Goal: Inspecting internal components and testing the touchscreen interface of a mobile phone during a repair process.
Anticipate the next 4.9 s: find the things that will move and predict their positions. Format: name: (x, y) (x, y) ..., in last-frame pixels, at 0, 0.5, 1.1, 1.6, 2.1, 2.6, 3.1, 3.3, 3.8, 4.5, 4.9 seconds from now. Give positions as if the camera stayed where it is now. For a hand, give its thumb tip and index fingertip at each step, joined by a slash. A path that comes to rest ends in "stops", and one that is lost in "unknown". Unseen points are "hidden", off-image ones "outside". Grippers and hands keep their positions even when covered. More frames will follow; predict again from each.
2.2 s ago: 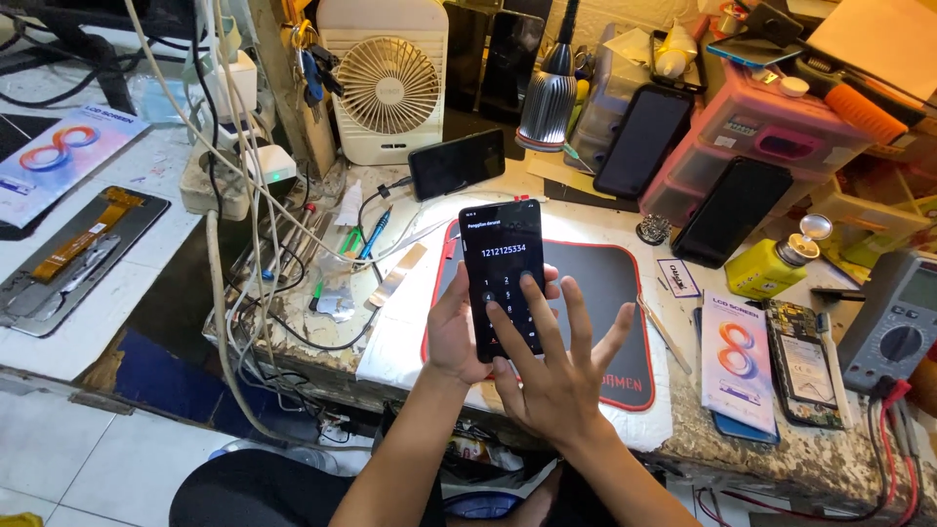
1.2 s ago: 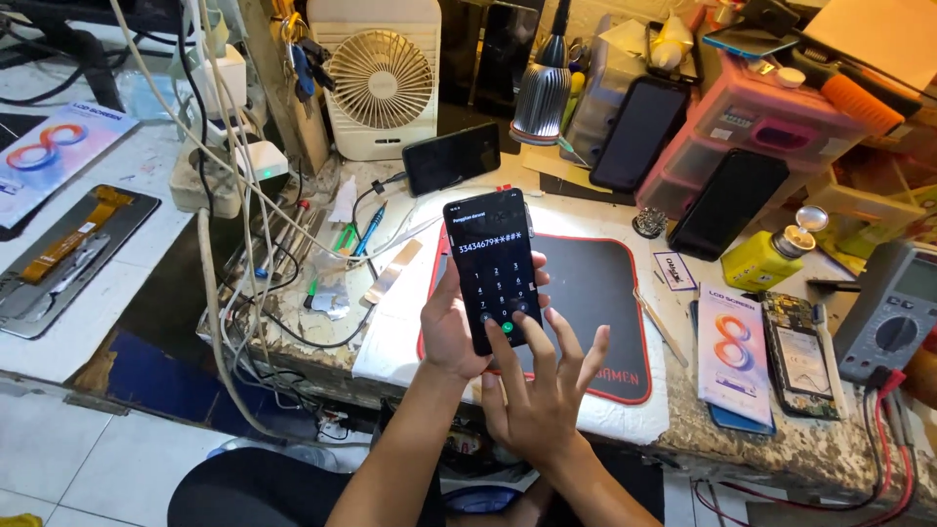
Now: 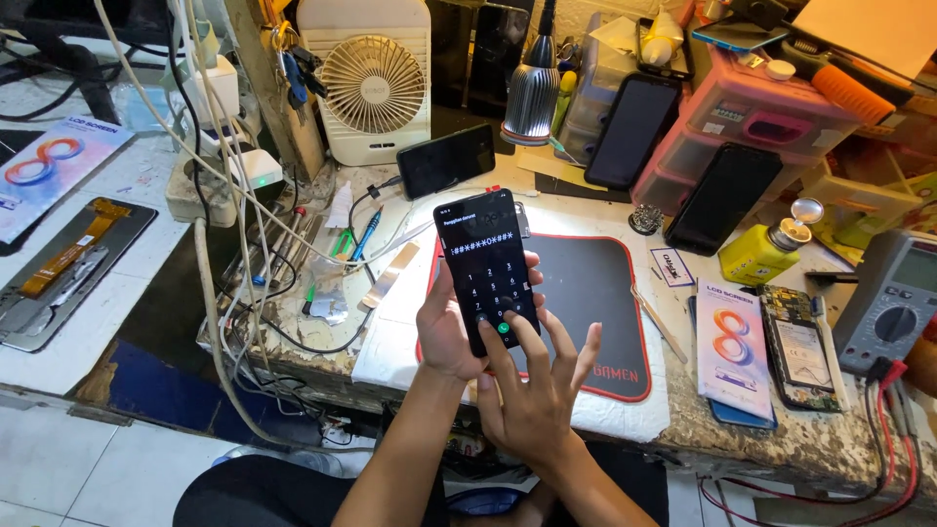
left hand: (446, 263)/(527, 259) (446, 264)/(530, 262) (437, 254)/(503, 241) (438, 256)/(508, 244) (442, 254)/(515, 241) (445, 256)/(515, 239) (448, 260)/(518, 243) stops
right hand: (486, 368)/(481, 329) (483, 370)/(477, 332) (551, 340)/(531, 321) (543, 336)/(514, 359) (527, 356)/(526, 315) (522, 355)/(521, 314) (507, 358)/(502, 321) (507, 358)/(502, 321) (505, 349)/(499, 311) (510, 328)/(507, 286) (525, 331)/(539, 287)

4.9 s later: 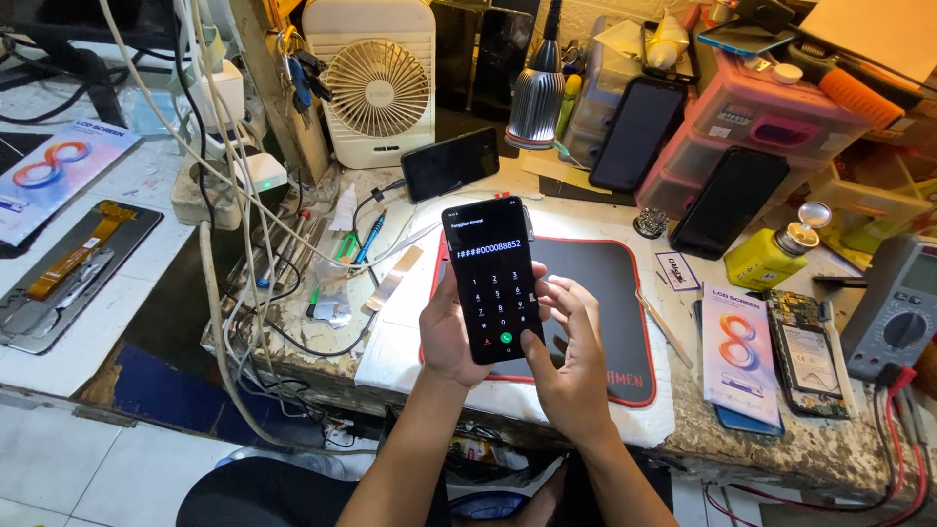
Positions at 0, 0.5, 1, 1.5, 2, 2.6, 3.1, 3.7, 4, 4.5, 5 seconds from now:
right hand: (528, 332)/(542, 289) (527, 331)/(541, 287) (494, 358)/(493, 313) (492, 351)/(478, 303) (496, 355)/(483, 306) (501, 368)/(492, 327) (546, 389)/(531, 352) (551, 386)/(533, 353) (552, 392)/(535, 355) (552, 392)/(534, 357) (558, 388)/(542, 357)

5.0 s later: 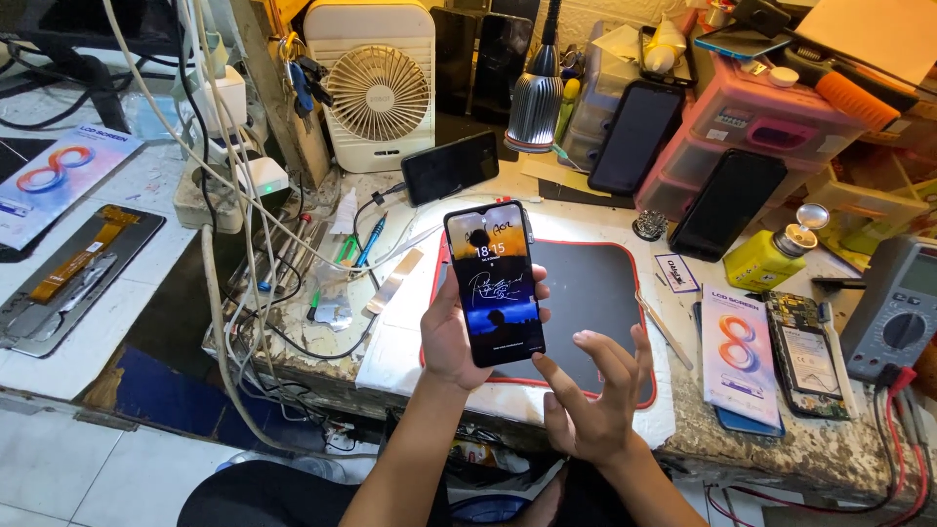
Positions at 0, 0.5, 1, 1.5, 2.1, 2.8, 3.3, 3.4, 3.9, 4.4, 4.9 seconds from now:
black smartphone with lit screen: (495, 284) (499, 287) (496, 287) (508, 290) (504, 290) (517, 298) (521, 304) (523, 305) (525, 306) (527, 314) (511, 295)
left hand: (452, 269)/(523, 253) (456, 269)/(510, 255) (453, 270)/(524, 254) (465, 272)/(530, 258) (464, 267)/(519, 256) (468, 272)/(516, 260) (482, 274)/(538, 269) (482, 276)/(539, 272) (483, 278)/(543, 275) (481, 280)/(550, 285) (469, 268)/(526, 260)
right hand: (555, 390)/(538, 359) (529, 342)/(514, 296) (545, 402)/(520, 358) (521, 328)/(509, 276) (531, 351)/(515, 298) (519, 323)/(506, 270) (580, 243)/(567, 218) (577, 241)/(564, 220) (578, 239)/(570, 229) (589, 250)/(572, 238) (524, 327)/(561, 240)

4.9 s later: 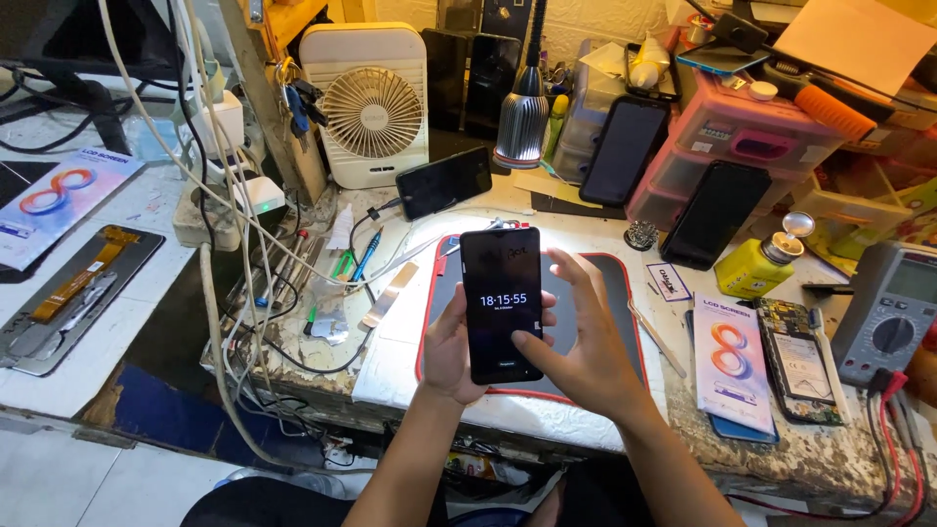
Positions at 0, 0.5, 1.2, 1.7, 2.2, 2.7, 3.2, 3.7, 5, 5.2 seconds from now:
black smartphone with lit screen: (502, 306) (500, 313) (485, 296) (485, 293) (489, 295) (524, 319) (526, 319) (523, 318) (499, 301) (497, 298)
left hand: (461, 280)/(516, 271) (459, 281)/(518, 282) (445, 279)/(512, 261) (443, 277)/(510, 259) (447, 279)/(515, 263) (485, 293)/(552, 296) (485, 296)/(526, 288) (484, 295)/(523, 284) (461, 278)/(528, 267) (458, 278)/(524, 266)
right hand: (515, 338)/(550, 251) (556, 329)/(540, 283) (530, 385)/(518, 345) (558, 424)/(531, 376) (617, 363)/(577, 343) (586, 365)/(577, 316) (536, 327)/(518, 275) (523, 350)/(508, 298) (572, 368)/(576, 374) (549, 404)/(542, 383)

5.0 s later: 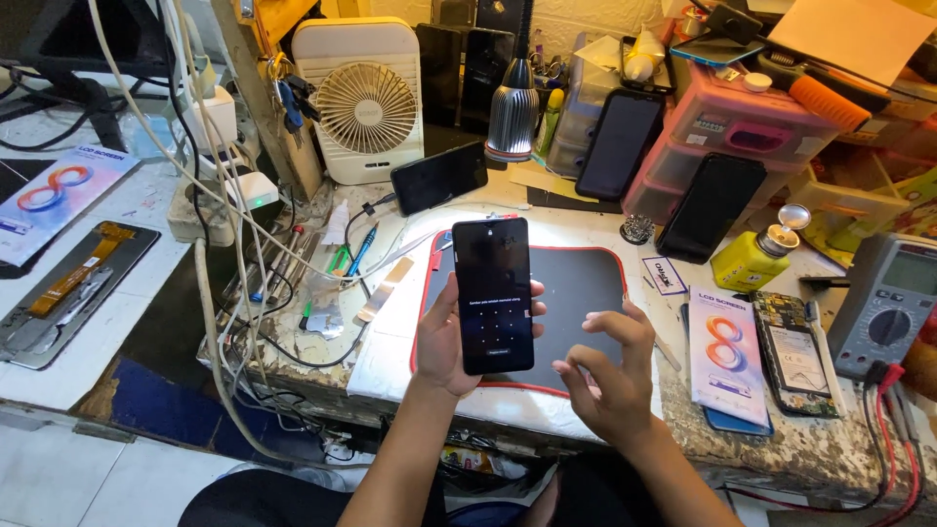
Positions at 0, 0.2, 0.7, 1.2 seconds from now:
right hand: (566, 362)/(570, 368) (543, 397)/(536, 377) (556, 397)/(539, 367) (587, 462)/(544, 467)

